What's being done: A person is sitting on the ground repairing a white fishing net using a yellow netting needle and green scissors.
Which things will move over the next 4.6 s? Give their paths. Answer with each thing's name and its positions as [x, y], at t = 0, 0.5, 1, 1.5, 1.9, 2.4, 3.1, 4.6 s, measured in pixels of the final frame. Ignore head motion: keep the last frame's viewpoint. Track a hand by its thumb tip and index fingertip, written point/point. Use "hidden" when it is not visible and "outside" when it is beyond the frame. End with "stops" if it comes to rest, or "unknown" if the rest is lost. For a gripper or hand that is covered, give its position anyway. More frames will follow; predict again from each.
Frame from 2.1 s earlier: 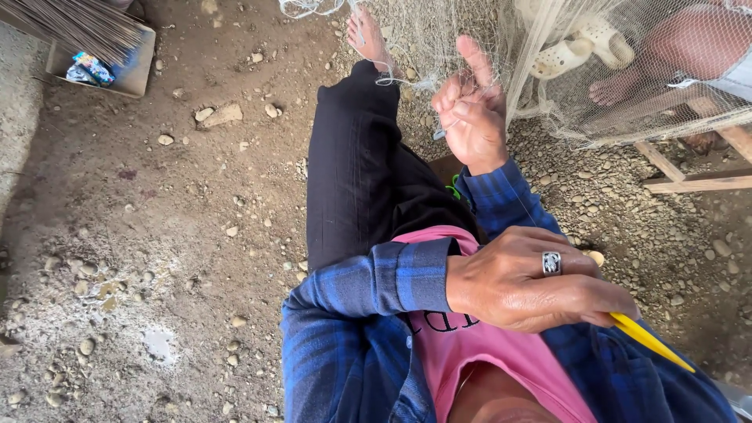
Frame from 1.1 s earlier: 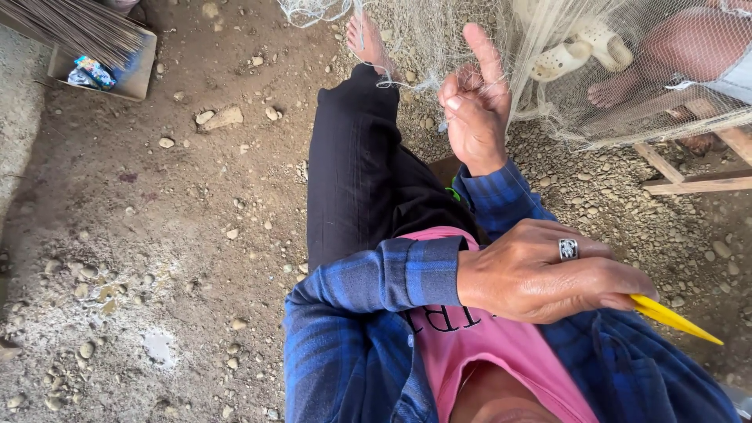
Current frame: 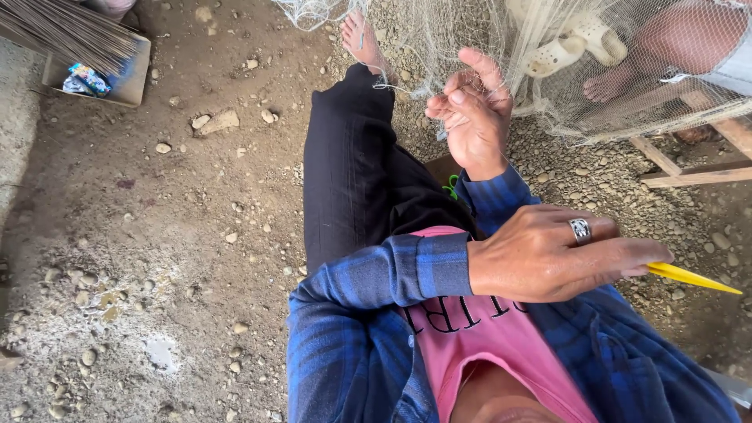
yellow netting needle: [652, 268] [647, 284] [630, 281] [660, 260] [651, 257] [644, 251] [666, 269] [431, 117]
white fishing net: [437, 52] [439, 50] [437, 50] [439, 51] [442, 46] [447, 47] [450, 48] [458, 49]
left hand: [628, 265]/[658, 244] [623, 283]/[655, 263] [619, 281]/[640, 259] [622, 251]/[659, 238] [615, 251]/[655, 235] [609, 246]/[648, 232] [629, 263]/[671, 248] [422, 126]/[431, 108]
right hand: [456, 95]/[467, 51] [456, 84]/[466, 35] [456, 79]/[464, 30] [451, 102]/[454, 39] [462, 81]/[464, 74] [493, 73]/[489, 67] [482, 99]/[483, 88] [477, 84]/[466, 84]

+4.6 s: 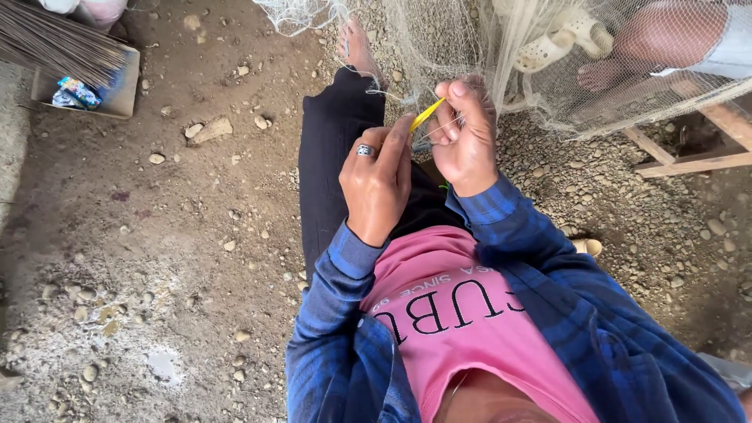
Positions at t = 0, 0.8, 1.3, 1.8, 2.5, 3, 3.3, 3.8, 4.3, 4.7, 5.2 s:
yellow netting needle: [414, 123] [415, 123] [422, 103] [274, 78] [218, 145] [251, 187] [395, 116] [421, 109] [419, 131] [438, 120] [430, 115]
left hand: [405, 133]/[413, 115] [411, 131]/[414, 116] [418, 114]/[419, 93] [267, 83]/[273, 64] [237, 151]/[232, 120] [269, 183]/[265, 163] [394, 128]/[391, 102] [419, 117]/[419, 94] [418, 138]/[420, 118] [436, 129]/[438, 106] [425, 127]/[428, 98]
right hand: [459, 88]/[448, 89] [454, 92]/[449, 93] [437, 93]/[431, 92] [456, 96]/[454, 94] [419, 110]/[439, 65] [429, 98]/[443, 43] [439, 96]/[443, 71] [462, 84]/[460, 75] [492, 63]/[489, 64] [510, 52]/[513, 46] [481, 76]/[478, 68]

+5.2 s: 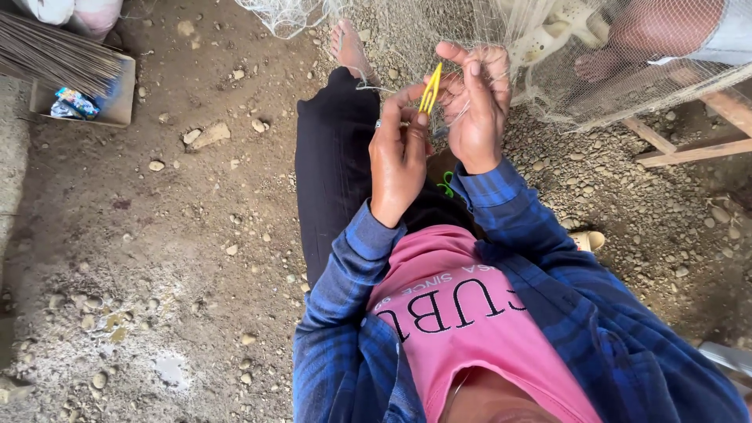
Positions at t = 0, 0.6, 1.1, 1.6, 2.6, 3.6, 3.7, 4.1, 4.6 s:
yellow netting needle: [424, 109] [413, 70] [560, 198] [581, 222] [569, 234] [448, 134] [387, 122] [374, 119] [383, 104]
left hand: [420, 122]/[421, 92] [420, 72]/[414, 46] [589, 196]/[603, 205] [602, 220]/[628, 228] [581, 232]/[612, 241] [437, 149]/[450, 130] [391, 127]/[401, 100] [386, 126]/[399, 100] [394, 113]/[407, 88]
right hand: [474, 68]/[471, 60] [461, 73]/[455, 70] [458, 79]/[450, 70] [456, 76]/[450, 70] [460, 85]/[457, 76] [449, 92]/[446, 38] [449, 91]/[442, 35] [440, 100]/[438, 36] [430, 100]/[437, 31]

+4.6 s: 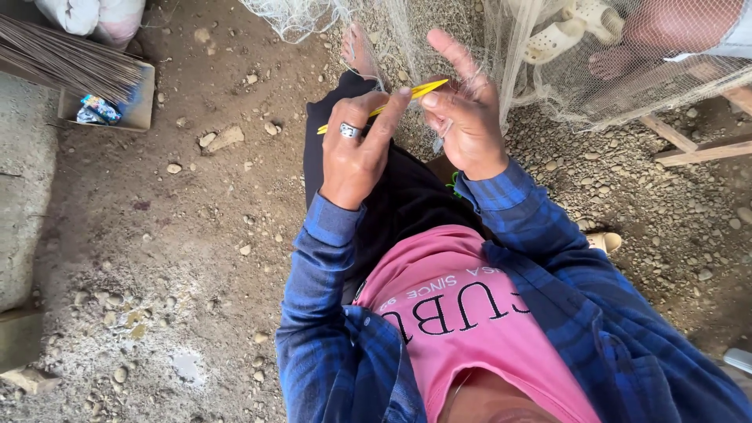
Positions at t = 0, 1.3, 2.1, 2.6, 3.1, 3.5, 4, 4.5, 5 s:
yellow netting needle: [383, 107] [344, 128] [441, 184] [460, 242] [480, 282] [489, 280] [411, 131] [343, 76] [388, 101]
white fishing net: [430, 52] [425, 60] [423, 63] [423, 67] [415, 65] [419, 62] [421, 55] [420, 57] [415, 60]
left hand: [394, 115]/[405, 91] [389, 141]/[407, 127] [472, 229]/[469, 229] [475, 267]/[494, 254] [490, 296]/[510, 298] [501, 300]/[521, 302] [452, 129]/[477, 126] [378, 83]/[395, 74] [415, 113]/[434, 96]
right hand: [429, 102]/[436, 34] [417, 100]/[406, 44] [415, 117]/[400, 62] [417, 120]/[402, 63] [407, 110]/[407, 49] [413, 109]/[424, 40] [426, 97]/[450, 35] [433, 100]/[431, 39] [429, 112]/[415, 51]

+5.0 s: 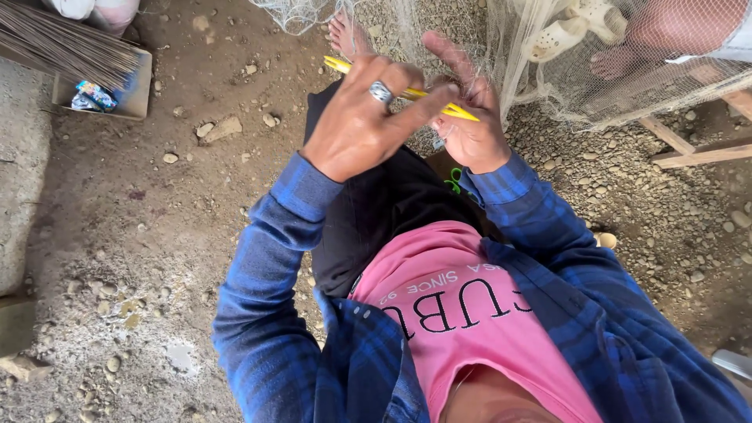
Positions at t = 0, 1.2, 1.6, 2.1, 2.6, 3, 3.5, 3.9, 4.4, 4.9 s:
yellow netting needle: [402, 89] [479, 251] [491, 255] [398, 107] [408, 111] [414, 94] [488, 241] [482, 247] [418, 194] [441, 203]
white fishing net: [430, 49] [431, 54] [434, 53] [432, 48] [432, 49] [435, 44] [429, 50] [426, 52] [436, 50] [446, 51]
left hand: [429, 103]/[450, 86] [482, 258]/[505, 251] [496, 260]/[516, 252] [397, 118]/[402, 92] [406, 119]/[407, 103] [425, 96]/[424, 69] [505, 242]/[514, 243] [494, 255]/[505, 245] [422, 194]/[425, 185] [454, 202]/[460, 192]
right hand: [442, 104]/[430, 41] [430, 118]/[437, 45] [425, 123]/[457, 46] [460, 83]/[458, 32] [457, 89]/[461, 32] [427, 96]/[453, 32] [431, 104]/[447, 36] [419, 113]/[439, 48] [477, 73]/[472, 67] [482, 71]/[478, 64]

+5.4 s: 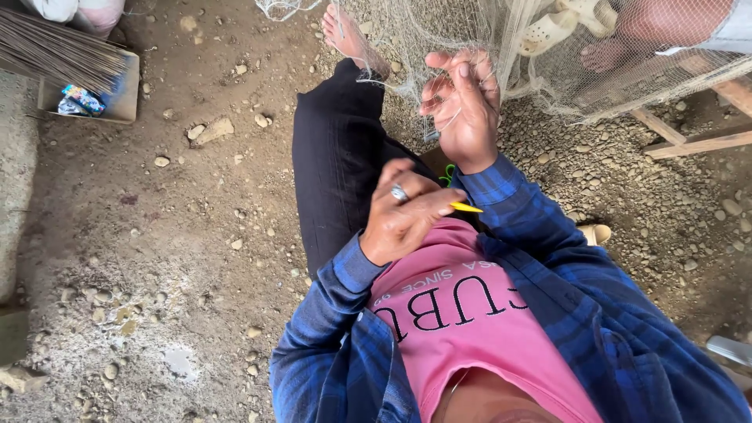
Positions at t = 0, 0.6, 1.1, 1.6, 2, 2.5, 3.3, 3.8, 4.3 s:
yellow netting needle: [432, 201] [374, 137] [253, 222] [275, 234] [277, 228] [284, 222] [352, 262] [447, 222] [444, 224]
white fishing net: [430, 49] [411, 59] [302, 113] [288, 136] [286, 139] [297, 129] [302, 108] [308, 100] [313, 98]
left hand: [450, 209]/[460, 194] [361, 103]/[377, 97] [244, 194]/[248, 202] [262, 205]/[267, 206] [264, 203]/[271, 199] [267, 195]/[274, 189] [383, 263]/[381, 209] [498, 231]/[479, 181] [490, 228]/[475, 182]
right hand: [463, 71]/[455, 65] [453, 88]/[447, 76] [359, 125]/[353, 121] [353, 126]/[353, 121] [327, 132]/[319, 126] [340, 105]/[333, 105] [356, 96]/[350, 89] [372, 89]/[362, 80] [367, 91]/[358, 85]

